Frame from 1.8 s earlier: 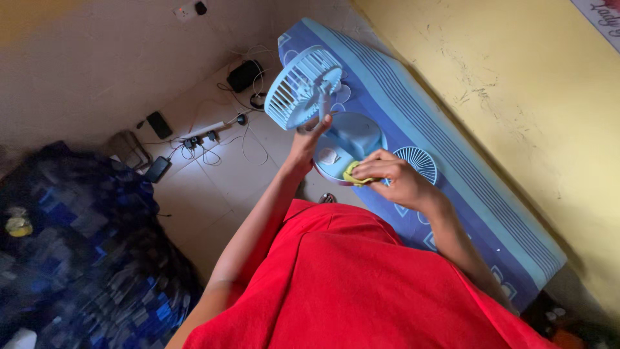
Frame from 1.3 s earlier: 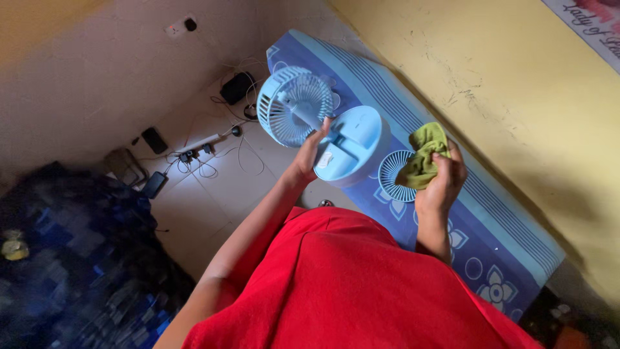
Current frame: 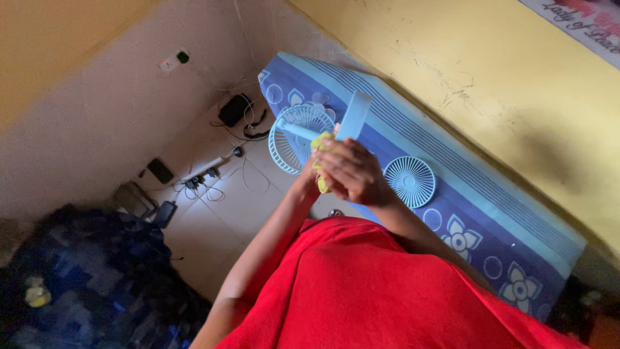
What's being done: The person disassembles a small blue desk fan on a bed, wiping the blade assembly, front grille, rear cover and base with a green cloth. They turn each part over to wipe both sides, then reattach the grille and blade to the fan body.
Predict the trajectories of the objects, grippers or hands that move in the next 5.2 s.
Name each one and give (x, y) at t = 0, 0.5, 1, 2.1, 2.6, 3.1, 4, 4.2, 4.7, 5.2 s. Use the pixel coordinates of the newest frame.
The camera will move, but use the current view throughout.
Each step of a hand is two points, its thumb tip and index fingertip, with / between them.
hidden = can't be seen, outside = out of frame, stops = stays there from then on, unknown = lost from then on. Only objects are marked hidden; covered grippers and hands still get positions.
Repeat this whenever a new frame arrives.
blue desk fan body: (315, 136) (321, 153) (352, 135) (339, 106) (341, 115) (315, 118) (309, 120) (309, 120) (340, 145) (327, 123)
green cloth: (321, 157) (367, 127) (378, 129) (343, 137) (367, 138) (332, 137) (327, 153) (339, 139) (377, 120) (323, 149)
left hand: (334, 142)/(346, 136) (332, 146)/(348, 161) (316, 139)/(349, 155) (339, 167)/(333, 142) (340, 164)/(330, 139) (343, 154)/(326, 125) (344, 155)/(326, 130) (338, 161)/(324, 134) (317, 132)/(336, 141) (294, 136)/(320, 128)
right hand: (318, 168)/(311, 156) (368, 120)/(350, 116) (390, 110)/(378, 137) (350, 126)/(335, 123) (377, 126)/(359, 125) (336, 119)/(338, 118) (335, 126)/(322, 124) (358, 108)/(337, 112) (378, 88)/(377, 114) (324, 155)/(318, 123)

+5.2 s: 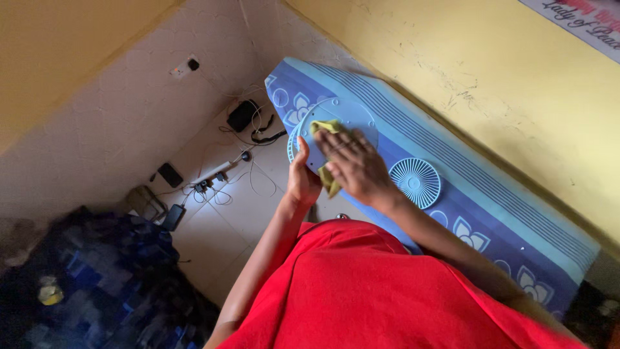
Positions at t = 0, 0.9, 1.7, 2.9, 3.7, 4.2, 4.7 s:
blue desk fan body: (331, 126) (327, 138) (370, 141) (334, 125) (324, 110) (315, 110) (316, 124)
green cloth: (327, 150) (359, 137) (350, 114) (364, 159) (363, 144) (349, 158) (347, 147)
left hand: (299, 139)/(325, 131) (302, 131)/(334, 130) (299, 135)/(327, 120) (277, 133)/(331, 129) (306, 134)/(321, 127) (302, 135)/(313, 122) (298, 143)/(317, 131)
right hand: (329, 156)/(323, 125) (348, 148)/(343, 112) (304, 136)/(302, 101) (369, 150)/(377, 129) (368, 136)/(358, 125) (359, 184)/(341, 183) (352, 161)/(344, 147)

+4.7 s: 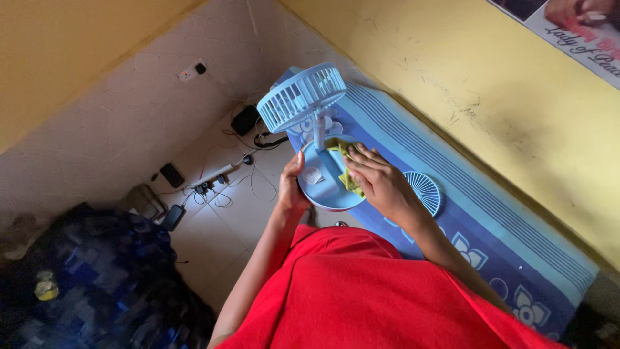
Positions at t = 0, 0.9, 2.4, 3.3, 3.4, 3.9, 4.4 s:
blue desk fan body: (319, 134) (307, 130) (229, 152) (271, 140) (273, 143) (284, 138) (272, 134)
green cloth: (347, 167) (351, 175) (371, 152) stops
translucent fan blade: (330, 126) (330, 126) (322, 125) (342, 124) (340, 124) (365, 76) (337, 91)
left hand: (300, 152)/(319, 140) (289, 149)/(308, 144) (224, 176)/(236, 165) (257, 155)/(274, 149) (256, 157)/(275, 147) (272, 156)/(271, 141) (261, 155)/(260, 141)
right hand: (353, 172)/(346, 158) (358, 162)/(358, 149) (330, 129)/(327, 108) (366, 132)/(343, 126) (363, 133)/(341, 124) (387, 89)/(367, 76) (374, 97)/(338, 100)

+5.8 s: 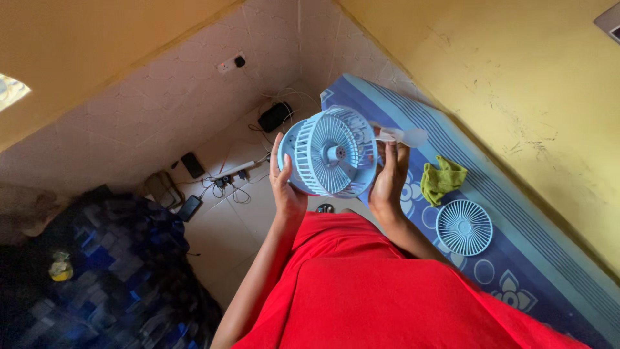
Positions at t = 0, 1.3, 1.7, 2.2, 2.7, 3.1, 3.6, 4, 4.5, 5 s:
blue desk fan body: (327, 153) (333, 162) (339, 167) (338, 177) (339, 174) (339, 172) (338, 172) (335, 172) stops
translucent fan blade: (395, 136) (407, 136) (361, 173) (356, 183) (359, 180) (359, 179) (350, 177) (349, 177) (345, 178) (341, 175)
left hand: (287, 157)/(280, 136) (299, 181)/(295, 152) (309, 184)/(308, 152) (306, 188)/(305, 162) (307, 184)/(305, 157) (308, 184)/(306, 158) (304, 179)/(303, 156) (308, 178)/(307, 158) (304, 179)/(303, 160) (296, 178)/(299, 155)
right hand: (395, 140)/(389, 129) (404, 155)/(421, 125) (359, 189)/(366, 164) (360, 199)/(359, 172) (363, 197)/(364, 170) (362, 196)/(364, 169) (355, 191)/(354, 169) (354, 191)/(351, 169) (347, 192)/(347, 170) (347, 188)/(343, 166)

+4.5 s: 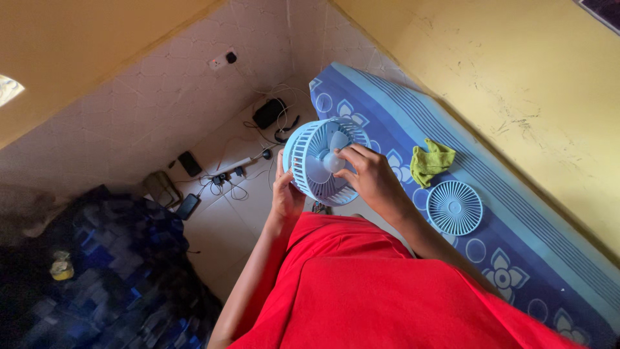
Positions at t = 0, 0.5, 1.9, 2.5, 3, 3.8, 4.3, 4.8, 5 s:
blue desk fan body: (323, 160) (323, 158) (327, 152) (332, 153) (330, 148) (352, 157) (366, 156) (357, 164) (358, 159)
translucent fan blade: (333, 162) (330, 159) (337, 152) (337, 153) (335, 144) (361, 157) (382, 157) (358, 165) (359, 160)
left hand: (295, 167)/(294, 149) (287, 166)/(290, 144) (296, 157)/(299, 137) (295, 156)/(301, 133) (294, 154)/(299, 131) (318, 158)/(326, 132) (330, 156)/(337, 135) (320, 160)/(326, 142) (322, 160)/(331, 147)
right hand: (337, 176)/(335, 154) (336, 173)/(331, 150) (335, 157)/(352, 152) (352, 156)/(373, 165) (344, 152)/(343, 128) (363, 151)/(377, 157) (392, 166)/(398, 153) (455, 158)/(436, 154) (434, 155)/(420, 157)

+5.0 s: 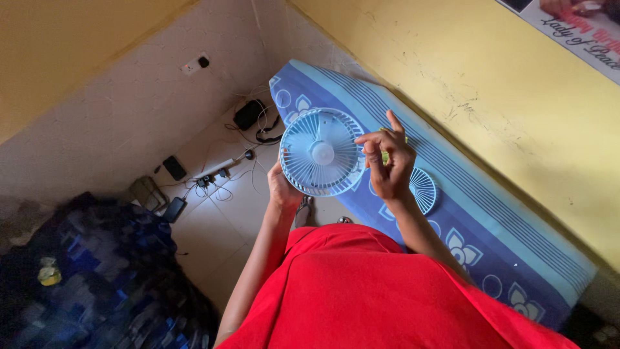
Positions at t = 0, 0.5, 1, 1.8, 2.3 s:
blue desk fan body: (322, 152) (312, 147) (284, 143) (312, 146) (326, 148)
translucent fan blade: (323, 153) (313, 147) (286, 144) (321, 147) (326, 149)
round blue front grille: (418, 192) (418, 192) (402, 195) (342, 147) (419, 122)
left hand: (286, 154)/(294, 142) (281, 152)/(292, 142) (256, 151)/(267, 139) (287, 149)/(303, 143) (290, 151)/(305, 143)
right hand: (370, 141)/(362, 144) (423, 133)/(427, 129) (391, 201)/(437, 183) (360, 129)/(363, 113) (406, 121)/(390, 116)

